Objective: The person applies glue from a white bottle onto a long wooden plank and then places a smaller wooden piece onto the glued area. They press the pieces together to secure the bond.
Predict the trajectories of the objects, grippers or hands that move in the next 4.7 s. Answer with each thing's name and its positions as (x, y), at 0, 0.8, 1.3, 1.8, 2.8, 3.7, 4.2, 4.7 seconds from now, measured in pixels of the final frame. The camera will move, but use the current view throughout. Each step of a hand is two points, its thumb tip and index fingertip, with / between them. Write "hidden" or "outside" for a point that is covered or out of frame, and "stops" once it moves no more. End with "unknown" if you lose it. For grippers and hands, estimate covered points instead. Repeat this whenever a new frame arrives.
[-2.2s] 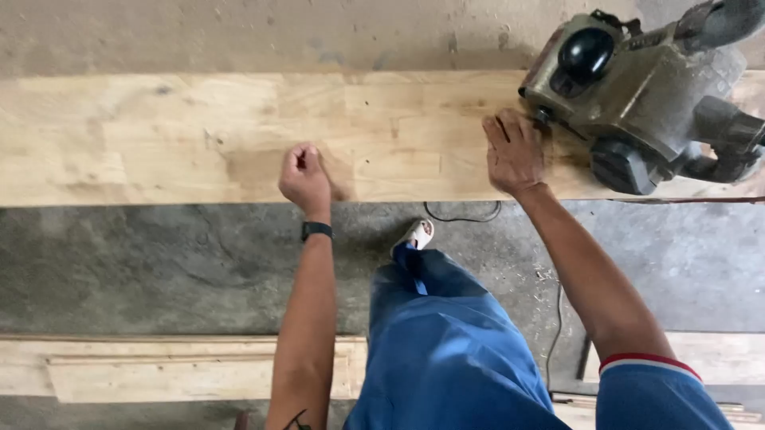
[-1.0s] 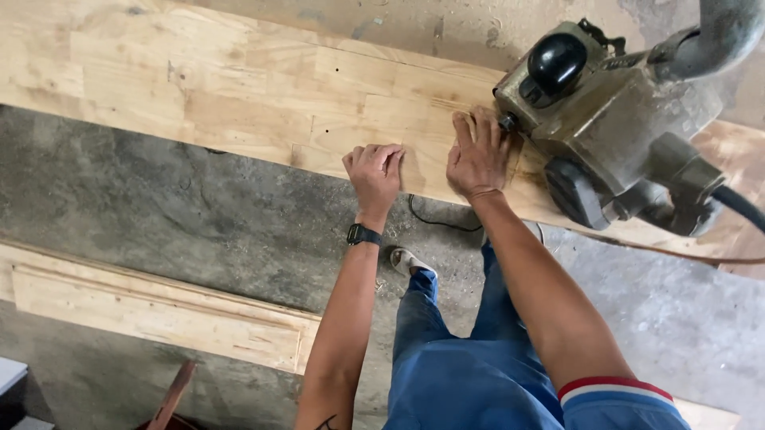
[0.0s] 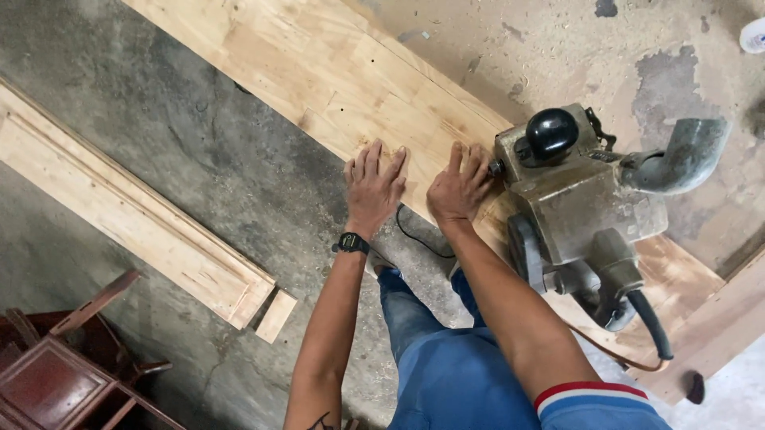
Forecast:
small white glue bottle: (754, 36) (754, 36) (754, 36) (754, 36) (754, 36) (754, 36) outside outside
left hand: (405, 179)/(405, 150) (407, 174)/(389, 138) (403, 171)/(397, 139) (419, 190)/(417, 155) (424, 187)/(402, 140) (417, 193)/(356, 166) (421, 202)/(398, 209) (410, 174)/(388, 159)
right hand: (446, 172)/(458, 146) (446, 171)/(458, 145) (448, 170)/(459, 145) (447, 170)/(459, 145) (450, 173)/(461, 145) (745, 112)/outside outside outside

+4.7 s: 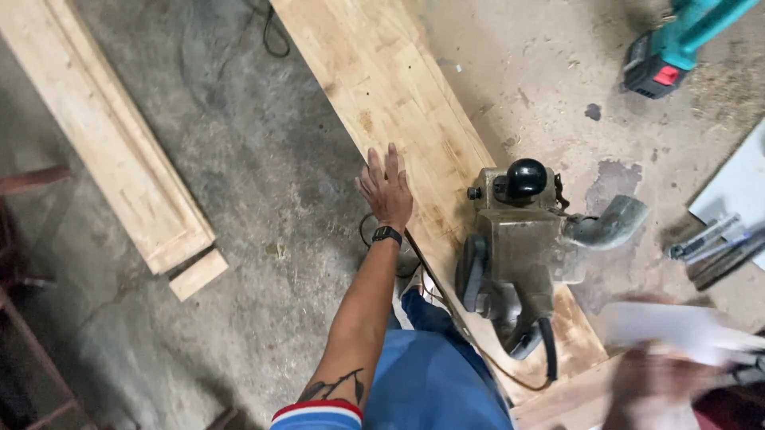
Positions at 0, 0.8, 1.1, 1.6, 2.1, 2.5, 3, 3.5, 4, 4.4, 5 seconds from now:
small white glue bottle: (669, 330) (416, 225) (424, 207) (418, 203) (419, 199) (423, 196) (425, 193) (427, 192) (423, 194) (425, 195) (419, 196)
left hand: (401, 168)/(390, 146) (415, 189)/(367, 172) (418, 182)/(386, 178) (412, 184)/(380, 181) (410, 183)/(378, 179) (411, 181)/(380, 181) (413, 181)/(384, 183) stops
right hand: (709, 349)/(684, 308) (407, 217)/(434, 216) (416, 201)/(438, 202) (412, 196)/(431, 198) (415, 193)/(432, 197) (419, 189)/(437, 193) (420, 187)/(439, 190) (424, 185)/(441, 189) (418, 189)/(435, 192) (421, 189)/(439, 191) (413, 192)/(433, 194)

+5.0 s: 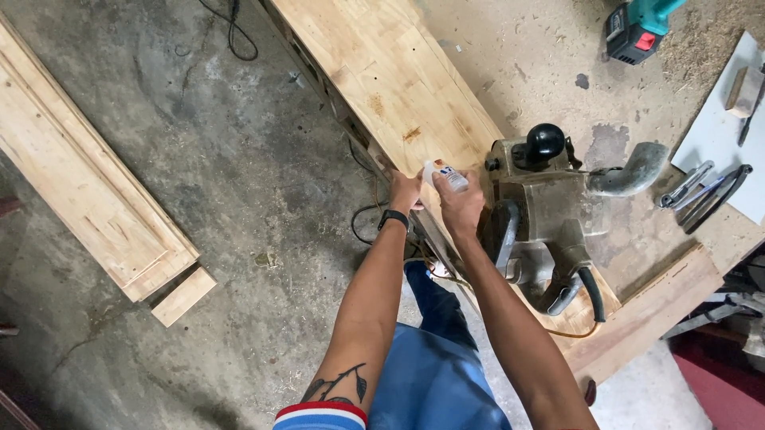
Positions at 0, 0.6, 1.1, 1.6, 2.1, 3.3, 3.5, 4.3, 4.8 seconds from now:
small white glue bottle: (446, 176) (450, 192) (463, 240) (473, 244) (479, 243) (456, 160) stops
left hand: (422, 172)/(394, 172) (426, 167)/(394, 164) (373, 110)/(371, 107) (409, 134)/(406, 133) (410, 134)/(405, 133) (376, 120)/(382, 96) (380, 99)/(385, 78) (361, 103)/(371, 83) (367, 92)/(369, 66)
right hand: (435, 174)/(452, 174) (442, 194)/(455, 191) (447, 259)/(468, 232) (461, 265)/(478, 237) (462, 264)/(484, 232) (435, 155)/(473, 156) stops

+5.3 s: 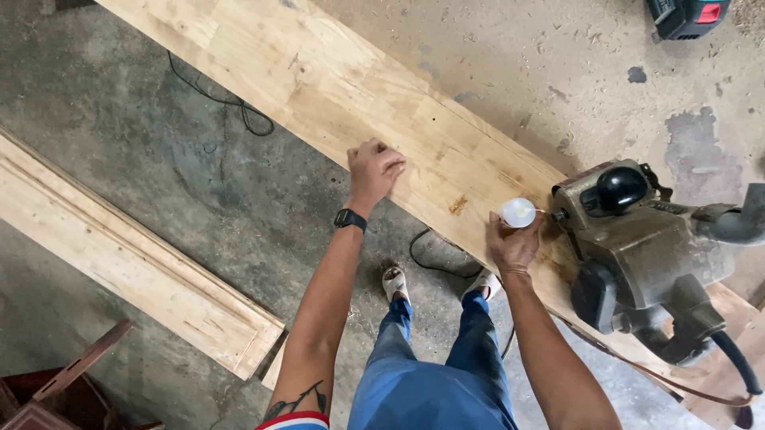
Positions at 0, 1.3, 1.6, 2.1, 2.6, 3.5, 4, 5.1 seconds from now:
left hand: (407, 166)/(403, 161) (405, 159)/(401, 159) (407, 161)/(400, 155) (401, 157)/(399, 154) (404, 163)/(400, 156) (407, 157)/(401, 154) (401, 160)/(399, 155) (421, 197)/(419, 169)

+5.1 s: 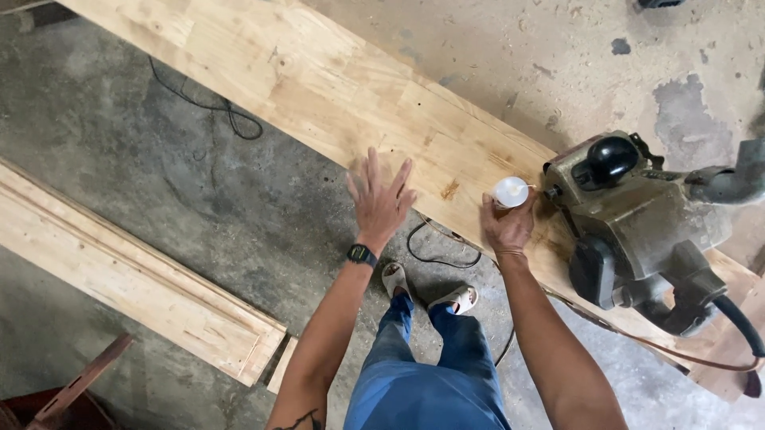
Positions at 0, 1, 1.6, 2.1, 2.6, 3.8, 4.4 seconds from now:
left hand: (412, 185)/(407, 156) (394, 165)/(386, 145) (395, 153)/(390, 146) (388, 147)/(385, 143) (398, 147)/(385, 145) (401, 175)/(387, 146) (409, 178)/(395, 158)

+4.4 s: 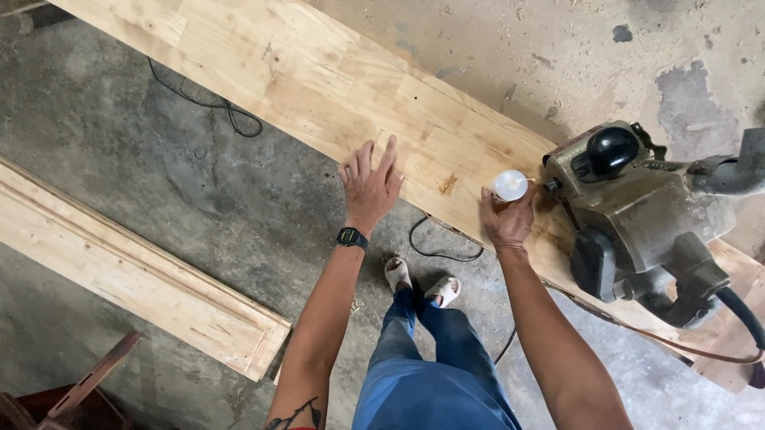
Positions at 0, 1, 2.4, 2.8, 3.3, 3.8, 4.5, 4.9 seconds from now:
small white glue bottle: (509, 186) (465, 189) (456, 172) (456, 170) (456, 171) (454, 170) (464, 177) (489, 175)
left hand: (404, 173)/(390, 153) (406, 189)/(341, 128) stops
right hand: (484, 190)/(525, 179) (461, 190)/(472, 181) (453, 162)/(460, 169) (455, 162)/(462, 167) (455, 161)/(463, 166) (452, 160)/(462, 167) (464, 172)/(472, 175) (471, 190)/(505, 159)

